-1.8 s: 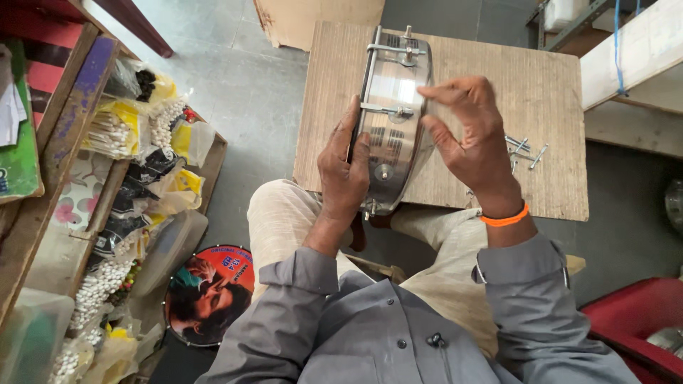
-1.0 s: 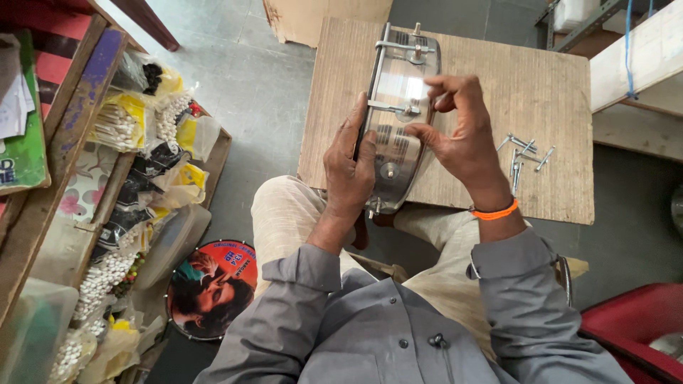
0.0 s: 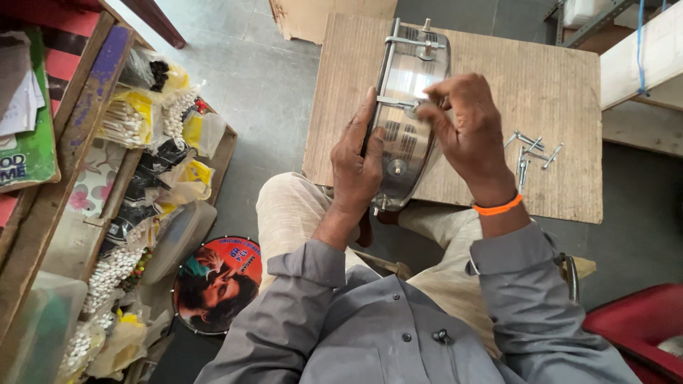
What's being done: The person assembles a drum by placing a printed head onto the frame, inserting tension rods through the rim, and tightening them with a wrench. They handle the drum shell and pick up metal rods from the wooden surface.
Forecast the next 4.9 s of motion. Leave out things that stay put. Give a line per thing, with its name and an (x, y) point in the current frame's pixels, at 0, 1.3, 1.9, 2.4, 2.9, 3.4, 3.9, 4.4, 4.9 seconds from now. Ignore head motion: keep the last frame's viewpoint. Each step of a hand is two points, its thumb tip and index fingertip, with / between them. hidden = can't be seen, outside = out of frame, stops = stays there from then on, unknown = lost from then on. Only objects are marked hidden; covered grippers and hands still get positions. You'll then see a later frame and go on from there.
steel drum with printed head: (409, 115) (409, 115) (411, 117) (411, 116) (415, 125) (413, 118) (419, 134) (416, 102) (433, 98)
small metal nut: (420, 107) (418, 107) (421, 108) (421, 103) (427, 106) (432, 96) (442, 88) (444, 50) (444, 50)
left hand: (376, 130)/(368, 92) (380, 130)/(371, 91) (378, 121)/(376, 93) (379, 117)/(376, 91) (382, 121)/(381, 94) (379, 157)/(368, 126) (385, 154)/(380, 125) (387, 104)/(383, 76) (406, 108)/(400, 83)
right hand: (415, 107)/(432, 95) (414, 111)/(429, 102) (418, 112)/(433, 104) (423, 112)/(435, 106) (429, 113)/(437, 103) (432, 109)/(442, 102) (449, 94)/(455, 87) (542, 192)/(542, 189) (515, 184)/(529, 181)

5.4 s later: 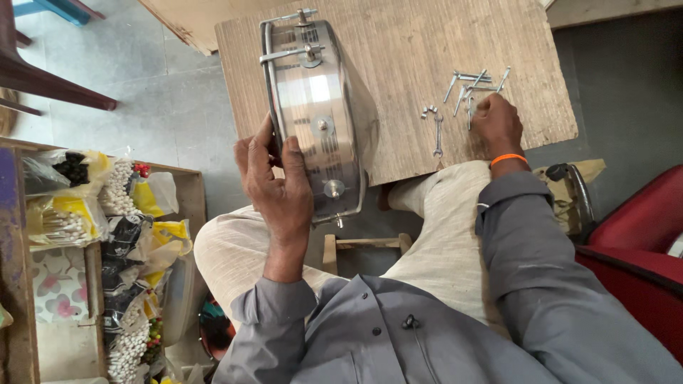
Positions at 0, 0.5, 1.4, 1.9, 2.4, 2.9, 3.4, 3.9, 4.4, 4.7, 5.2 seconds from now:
steel drum with printed head: (316, 117) (311, 128) (304, 159) (317, 150) (318, 144) (323, 144) (324, 140) (325, 140) (322, 136) (319, 138) (310, 128)
hooked metal tension rod: (471, 112) (431, 126) (262, 186) (277, 184) (276, 153) (301, 151) (294, 144) (313, 144) (309, 136) (307, 140) (294, 134)
left hand: (293, 140)/(273, 114) (292, 149)/(270, 124) (277, 172)/(264, 150) (287, 181)/(285, 166) (262, 164)/(260, 151) (278, 150)/(281, 138) (270, 147)/(272, 135) (290, 153)/(287, 127) (287, 156)/(279, 131) (301, 165)/(272, 138) (285, 163)/(257, 139)
right hand: (482, 109)/(484, 104) (463, 107)/(470, 105) (292, 161)/(294, 154) (315, 157)/(313, 145) (303, 179)/(316, 89) (304, 185)/(313, 94) (305, 181)/(312, 91) (304, 181)/(310, 94) (301, 174)/(307, 94) (393, 110)/(334, 69) (445, 89)/(443, 87)

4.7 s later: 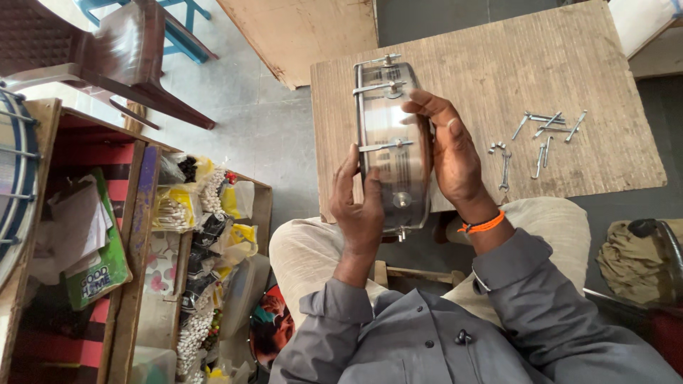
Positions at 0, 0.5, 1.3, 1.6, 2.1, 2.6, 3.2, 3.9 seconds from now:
hooked metal tension rod: (384, 146) (368, 146) (377, 143) stops
small metal nut: hidden hidden (495, 133) (494, 125) (408, 141) (405, 141) (402, 143) (406, 139)
left hand: (373, 171)/(353, 146) (358, 169)/(339, 148) (366, 166)/(346, 143) (368, 168)/(348, 143) (364, 170)/(347, 147) (365, 170)/(348, 146) (364, 171)/(347, 147) (369, 168)/(350, 146)
right hand: (459, 123)/(411, 93) (504, 124)/(502, 122) (496, 137)/(496, 128) (493, 126)/(494, 119) (409, 142)/(414, 134) (403, 146)/(408, 135) (399, 148)/(401, 135) (407, 141)/(414, 132)

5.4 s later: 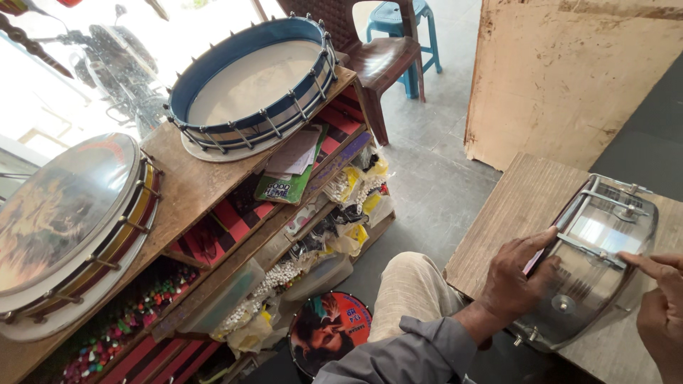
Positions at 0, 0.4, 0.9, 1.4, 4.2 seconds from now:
steel drum with printed head: (587, 261) (590, 261) (591, 258) (587, 255) (564, 256)

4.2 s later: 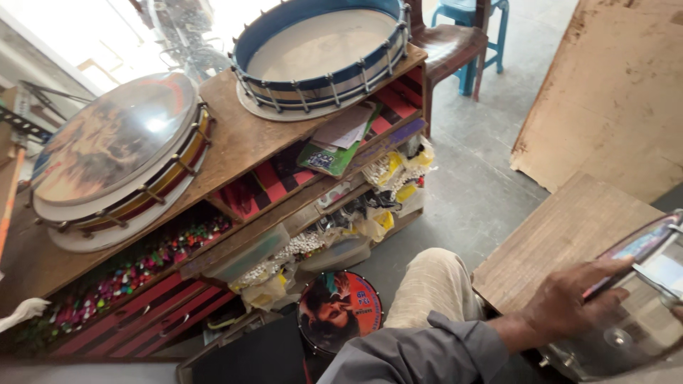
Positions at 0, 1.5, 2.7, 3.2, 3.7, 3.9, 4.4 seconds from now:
steel drum with printed head: (630, 299) (646, 316) (634, 300) (622, 304) (637, 305) (641, 307) (635, 309)
left hand: (622, 299)/(620, 269) (614, 307)/(622, 272) (573, 310)/(579, 287) (586, 290)/(594, 269) (605, 291)/(615, 269) (605, 294)/(614, 270) (599, 296)/(607, 272)

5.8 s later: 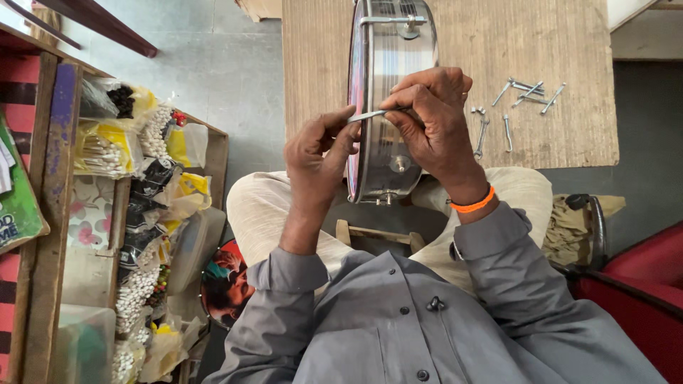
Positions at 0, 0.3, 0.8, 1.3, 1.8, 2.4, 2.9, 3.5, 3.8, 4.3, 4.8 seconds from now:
steel drum with printed head: (391, 101) (390, 100) (388, 100) (391, 102) (393, 101) (383, 91) (387, 87) (393, 95) (388, 99) stops
hooked metal tension rod: (367, 115) (365, 110) (371, 98) (387, 96) (389, 94) (380, 82) (388, 82) (388, 86) (380, 92) stops
small metal nut: hidden hidden hidden hidden hidden hidden (475, 103) (477, 86) (422, 90) (416, 91) (413, 93)
left hand: (354, 126)/(350, 108) (336, 119)/(339, 104) (340, 104)/(344, 89) (353, 106)/(354, 85) (371, 121)/(353, 90) (355, 116)/(339, 86) (359, 114)/(345, 83) (363, 116)/(349, 84) (359, 117)/(345, 86) stops
right hand: (380, 116)/(387, 106) (374, 125)/(396, 81) (372, 127)/(394, 81) (374, 124)/(396, 83) (375, 121)/(396, 80) (504, 100)/(503, 92) (478, 104)/(477, 100) (478, 86)/(478, 76) (427, 94)/(429, 84) (410, 95)/(419, 83) (402, 110)/(414, 79)

